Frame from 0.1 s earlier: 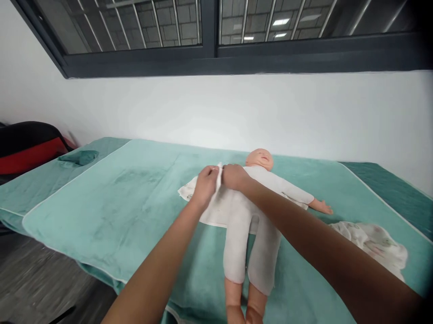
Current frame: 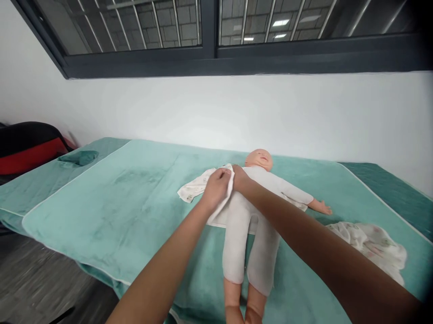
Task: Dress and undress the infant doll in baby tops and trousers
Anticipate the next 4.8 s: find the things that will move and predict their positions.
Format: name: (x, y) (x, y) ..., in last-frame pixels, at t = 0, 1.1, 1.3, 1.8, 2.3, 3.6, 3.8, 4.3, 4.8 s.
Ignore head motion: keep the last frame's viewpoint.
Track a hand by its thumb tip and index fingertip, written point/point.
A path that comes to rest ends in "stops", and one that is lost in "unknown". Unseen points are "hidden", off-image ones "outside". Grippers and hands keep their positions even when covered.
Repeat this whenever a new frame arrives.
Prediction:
infant doll: (253, 211) (248, 206) (246, 205) (232, 209) stops
white printed baby top: (218, 200) (214, 195) (214, 194) (209, 196) (219, 191) (217, 195) stops
left hand: (228, 171)/(228, 176) (210, 168)/(209, 173) (213, 166)/(212, 172) (241, 168)/(234, 174) (225, 205)/(219, 217) (194, 190)/(193, 177) (187, 187)/(186, 175) (175, 183)/(174, 171) (168, 186)/(170, 176)
right hand: (215, 178)/(220, 177) (265, 180)/(277, 172) (262, 182)/(274, 174) (250, 186)/(260, 174) (252, 187)/(261, 176) (252, 187)/(261, 176) (252, 187)/(261, 176) (252, 188)/(261, 176) (287, 175)/(284, 176)

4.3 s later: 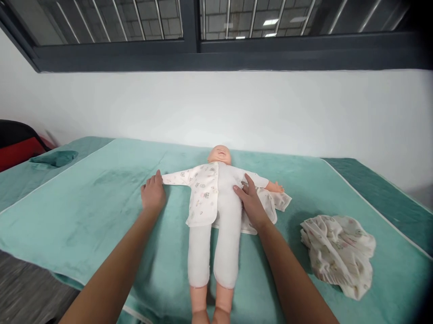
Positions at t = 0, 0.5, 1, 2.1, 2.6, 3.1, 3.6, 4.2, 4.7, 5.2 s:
infant doll: (218, 209) (217, 210) (216, 209) (211, 211) stops
white printed baby top: (206, 193) (205, 194) (206, 193) (248, 206) (249, 202) (250, 199) (226, 187) (221, 188) (223, 191) (221, 194)
left hand: (158, 184)/(158, 172) (151, 187)/(154, 177) (156, 181)/(156, 178) (237, 174)/(243, 164) (246, 172)/(250, 169) (249, 178)/(249, 166) (223, 157)/(225, 158) (224, 167)/(222, 159) (215, 166)/(223, 162) (215, 186)/(219, 179)
right hand: (235, 187)/(245, 175) (271, 173)/(268, 174) (288, 176)/(287, 174) (265, 184)/(262, 179) unknown

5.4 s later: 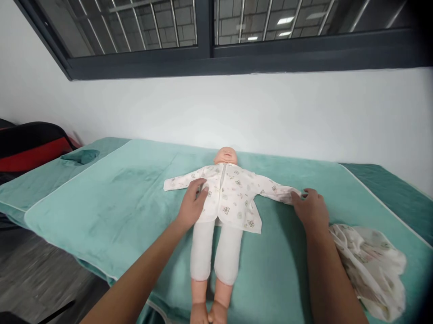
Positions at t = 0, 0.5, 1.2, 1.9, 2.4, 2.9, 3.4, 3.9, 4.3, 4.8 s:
infant doll: (220, 212) (220, 212) (221, 209) (229, 194) (229, 193) (229, 193) (222, 197) stops
white printed baby top: (227, 194) (224, 194) (222, 192) (233, 180) (231, 179) (231, 180) (228, 182) (222, 183) stops
white printed baby trousers: (371, 267) (371, 267) (371, 267) (371, 267) (371, 267) (371, 267) (371, 267) (371, 267) (356, 255) (243, 230)
left hand: (207, 188)/(208, 182) (189, 193)/(191, 191) (204, 183)/(208, 181) (206, 174)/(205, 171) unknown
right hand: (291, 193)/(299, 190) (290, 190)/(293, 185) (245, 190)/(256, 181) (264, 178)/(273, 176) (285, 176)/(294, 171) unknown

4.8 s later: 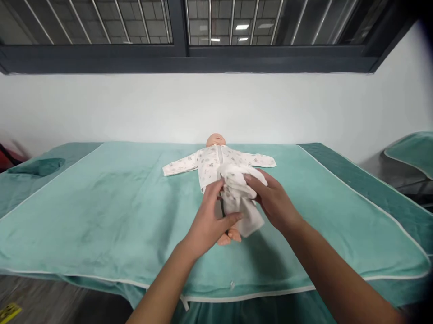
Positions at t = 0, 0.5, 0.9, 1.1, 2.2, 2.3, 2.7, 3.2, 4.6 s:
white printed baby trousers: (239, 196) (217, 203) (205, 183) (204, 168) (220, 190) (221, 193) (226, 196) (220, 203) (229, 208)
left hand: (235, 209)/(224, 180) (210, 196)/(208, 179) (174, 152)/(175, 148) (157, 127)/(157, 113) (211, 168)/(212, 170) (208, 161)/(210, 162) (224, 187)/(224, 175) (227, 194)/(223, 167) (228, 212)/(231, 195)
right hand: (249, 176)/(243, 176) (219, 175)/(215, 177) (233, 155)/(227, 134) (234, 143)/(220, 130) (241, 151)/(234, 170) (228, 176)/(224, 183) (233, 144)/(218, 157) (220, 164)/(210, 168) (246, 186)/(222, 184)

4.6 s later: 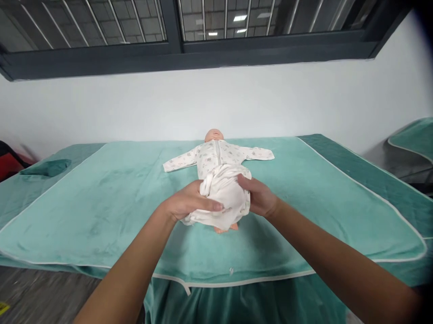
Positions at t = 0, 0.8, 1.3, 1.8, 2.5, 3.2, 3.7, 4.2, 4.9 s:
white printed baby trousers: (222, 196) (227, 199) (230, 228) (230, 236) (229, 219) (223, 196) (221, 190) (217, 182) (216, 190)
left hand: (220, 199)/(225, 185) (230, 199)/(233, 186) (236, 222)/(234, 212) (237, 220)/(234, 220) (236, 227)/(239, 209) (229, 185)/(228, 178) (215, 172)/(216, 169) (212, 159)/(211, 158) (218, 177)/(218, 175)
right hand: (237, 174)/(216, 175) (240, 186)/(231, 194) (241, 221)/(236, 223) (240, 221)/(239, 219) (248, 209)/(249, 209) (249, 189)/(248, 187) (242, 175)/(242, 173) (213, 166)/(217, 174) (220, 160)/(210, 167)

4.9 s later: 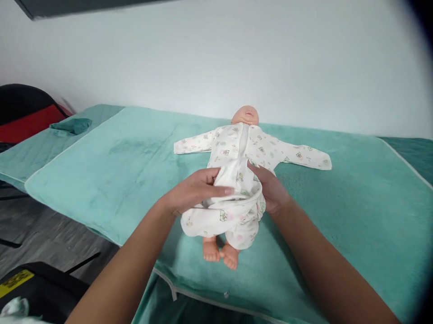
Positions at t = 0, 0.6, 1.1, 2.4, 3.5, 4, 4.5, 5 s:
white printed baby trousers: (227, 207) (225, 212) (229, 206) (222, 257) (214, 221) (219, 213) (224, 208) (226, 217)
left hand: (235, 190)/(236, 183) (235, 191)/(237, 192) (226, 172)/(233, 177) (200, 266)/(197, 251) (196, 188)/(194, 196) (200, 179)/(199, 184) (198, 168)/(202, 175) (229, 177)/(230, 159)
right hand: (244, 161)/(226, 166) (234, 180)/(223, 172) (233, 181)/(221, 171) (226, 230)/(231, 227) (218, 215)/(220, 213) (216, 201)/(213, 196) (235, 174)/(242, 184) (246, 170)/(250, 171)

